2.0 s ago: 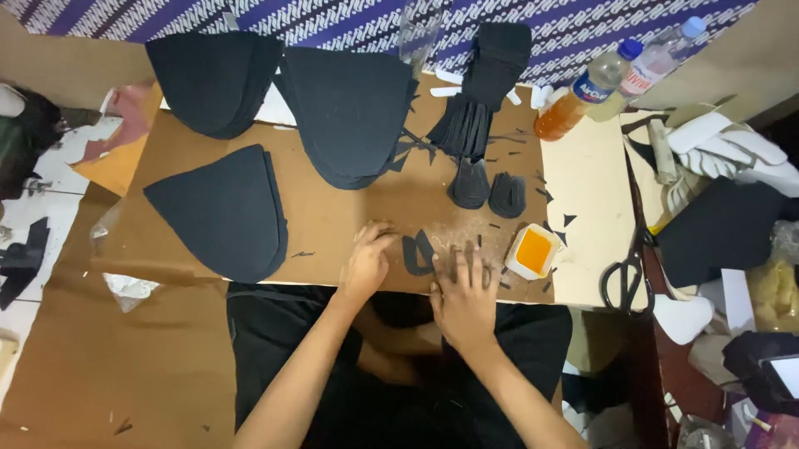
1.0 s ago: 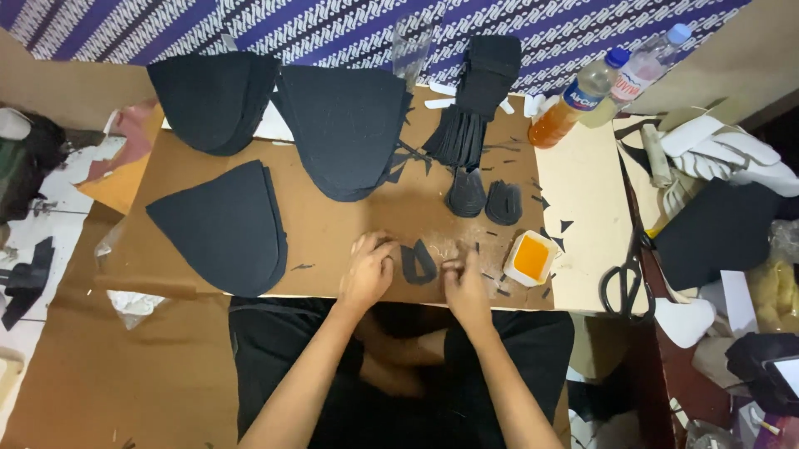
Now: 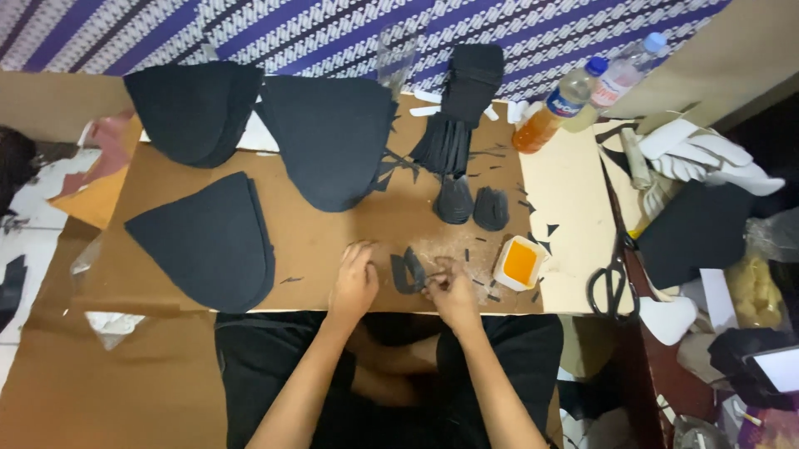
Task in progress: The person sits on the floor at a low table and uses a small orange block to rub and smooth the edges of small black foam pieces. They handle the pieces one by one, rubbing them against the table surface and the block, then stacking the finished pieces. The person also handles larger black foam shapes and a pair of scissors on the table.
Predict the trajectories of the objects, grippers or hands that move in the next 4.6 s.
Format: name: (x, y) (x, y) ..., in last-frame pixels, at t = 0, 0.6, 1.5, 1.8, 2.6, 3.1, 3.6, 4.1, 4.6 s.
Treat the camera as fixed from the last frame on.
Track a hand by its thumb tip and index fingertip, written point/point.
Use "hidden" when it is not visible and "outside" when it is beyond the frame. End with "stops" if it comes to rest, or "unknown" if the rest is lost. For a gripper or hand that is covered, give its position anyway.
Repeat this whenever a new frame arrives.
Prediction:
small black U-shaped foam piece: (408, 272) (525, 197) (523, 171) (519, 169) (526, 175) stops
small black U-shaped foam piece: hidden hidden hidden hidden hidden hidden hidden (490, 199) (449, 220)
left hand: (368, 263)/(381, 250) (362, 259)/(376, 243) (366, 260)/(376, 243) (365, 261)/(377, 244) (369, 260)/(378, 246) (390, 243)/(384, 236) (394, 251)/(394, 250) (360, 236)/(361, 258) (407, 242)/(410, 247)
right hand: (431, 283)/(435, 263) (544, 211)/(563, 202) (519, 183)/(524, 178) (526, 190)/(537, 153) (490, 221)/(499, 203) (485, 240)/(490, 206) (490, 233)/(499, 203) (485, 213)/(492, 197) (457, 232)/(491, 214)

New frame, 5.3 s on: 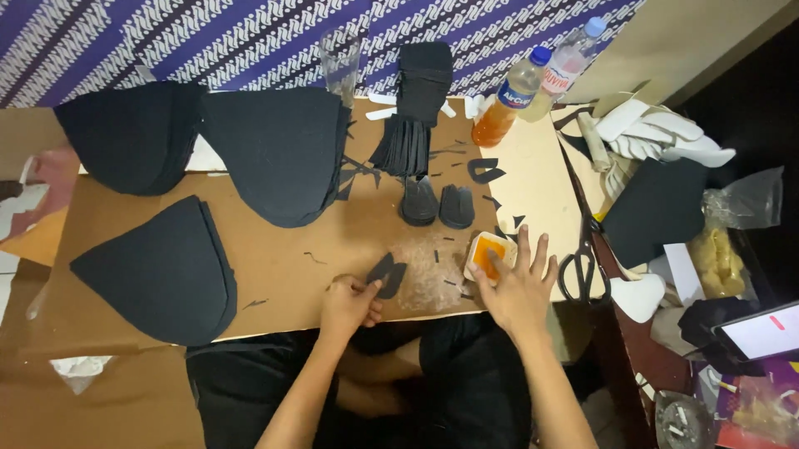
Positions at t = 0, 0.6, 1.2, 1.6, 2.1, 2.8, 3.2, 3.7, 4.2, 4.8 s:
left hand: (395, 289)/(379, 297) (390, 283)/(387, 278) (400, 304)/(406, 283) (385, 291)/(396, 275) (383, 291)/(385, 277) (385, 286)/(386, 278) (382, 285)/(385, 276) (384, 286)/(385, 277) (370, 280)/(384, 277) (366, 282)/(382, 276)
right hand: (471, 266)/(489, 259) (491, 277)/(497, 287) (482, 290)/(492, 290) (421, 298)/(412, 280) (418, 297)/(405, 271) (418, 295)/(403, 273) (417, 315)/(405, 298) (416, 297)/(401, 276) (406, 320)/(396, 302) (394, 323)/(396, 292)

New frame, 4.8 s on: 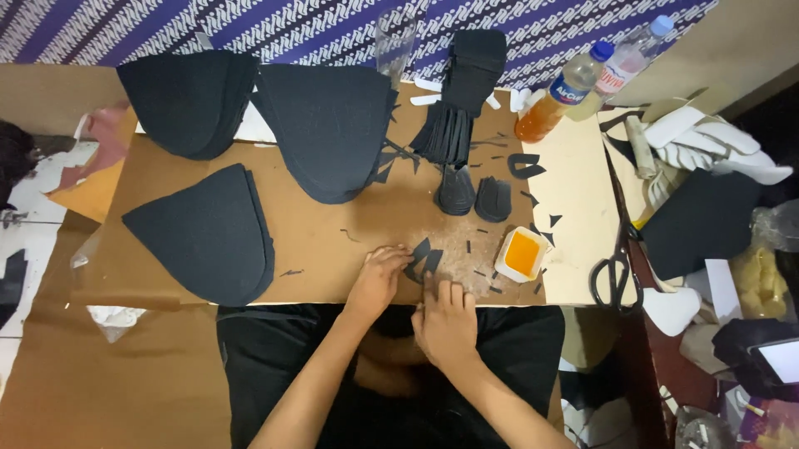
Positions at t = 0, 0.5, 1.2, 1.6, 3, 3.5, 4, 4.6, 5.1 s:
left hand: (399, 263)/(415, 259) (398, 264)/(416, 258) (402, 265)/(415, 261) (399, 265)/(413, 259) (400, 262)/(414, 259) (398, 263)/(414, 258) (380, 262)/(403, 242) stops
right hand: (423, 306)/(427, 276) (433, 291)/(428, 259) (429, 297)/(429, 269) (425, 313)/(417, 282) (430, 265)/(423, 244) (428, 257)/(426, 237) (419, 282)/(408, 260) (417, 292)/(403, 269) (424, 303)/(411, 276)

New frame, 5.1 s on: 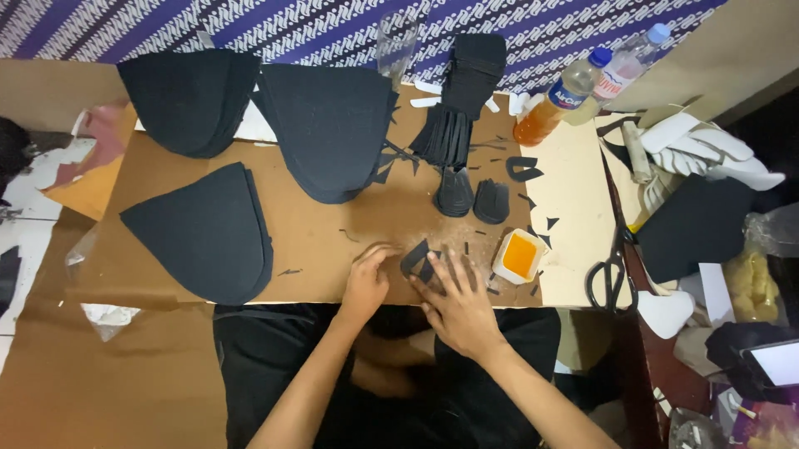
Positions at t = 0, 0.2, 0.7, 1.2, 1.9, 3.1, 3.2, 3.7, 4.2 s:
right hand: (422, 304)/(410, 277) (423, 307)/(421, 279) (406, 304)/(415, 273) (402, 289)/(405, 259) (416, 272)/(429, 257) (423, 302)/(425, 275) (419, 304)/(422, 278) (416, 287)/(412, 262) (416, 274)/(423, 245)

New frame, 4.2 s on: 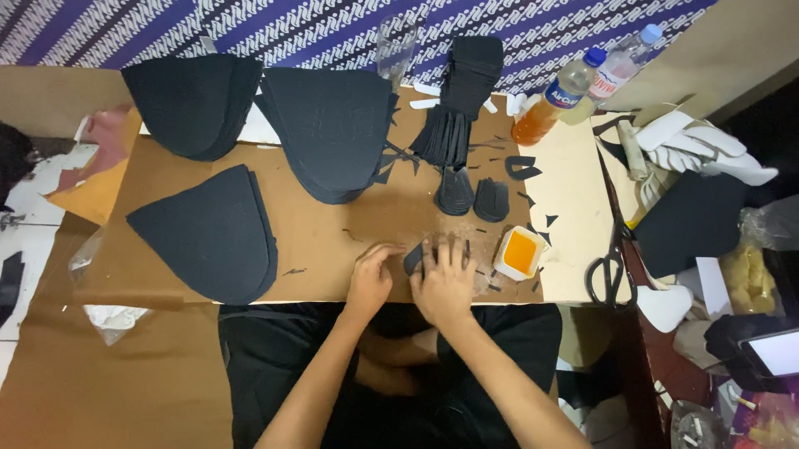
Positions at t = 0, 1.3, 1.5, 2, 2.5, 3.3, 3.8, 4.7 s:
small black U-shaped foam piece: (418, 258) (422, 260) (423, 259) (426, 260) (426, 260) (456, 273) (568, 166) (547, 191)
left hand: (380, 261)/(406, 249) (396, 273)/(399, 267) (399, 270)/(402, 267) (414, 266)/(400, 263) (413, 265)/(410, 265) (433, 277)/(436, 278) (383, 253)/(381, 278) (378, 252)/(374, 257)
right hand: (419, 271)/(426, 242) (448, 306)/(456, 272) (445, 307)/(458, 274) (447, 312)/(463, 280) (449, 309)/(461, 284) (477, 279)/(488, 260) (579, 179)/(604, 174) (559, 230)/(573, 215)

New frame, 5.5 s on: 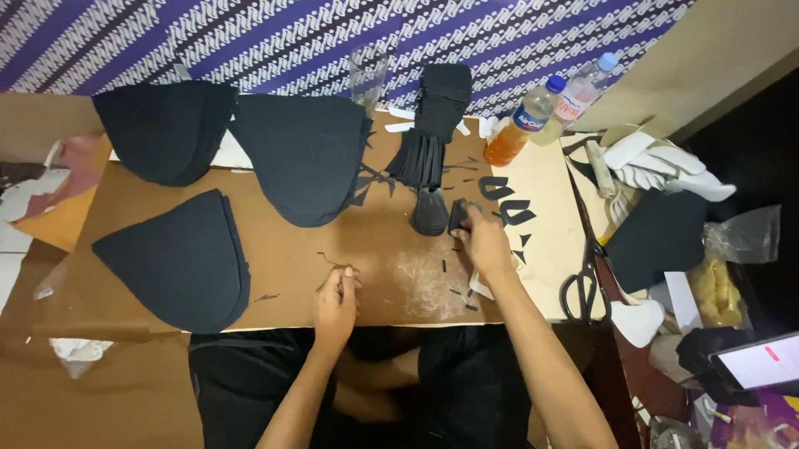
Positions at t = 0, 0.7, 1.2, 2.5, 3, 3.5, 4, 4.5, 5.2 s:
small black U-shaped foam piece: (461, 216) (467, 216) (390, 274) (377, 263) (379, 270) stops
left hand: (348, 269)/(358, 279) (346, 270)/(357, 280) (396, 276)/(397, 271) (407, 300)/(393, 263) (373, 272)/(370, 243) (368, 286)/(374, 265) stops
right hand: (457, 234)/(462, 209) (482, 222)/(488, 204) (400, 297)/(434, 272) (499, 294)/(500, 302) (501, 304)/(501, 298) (403, 285)/(393, 264) (392, 283)/(389, 261) (393, 286)/(389, 265) (390, 292)/(378, 271)

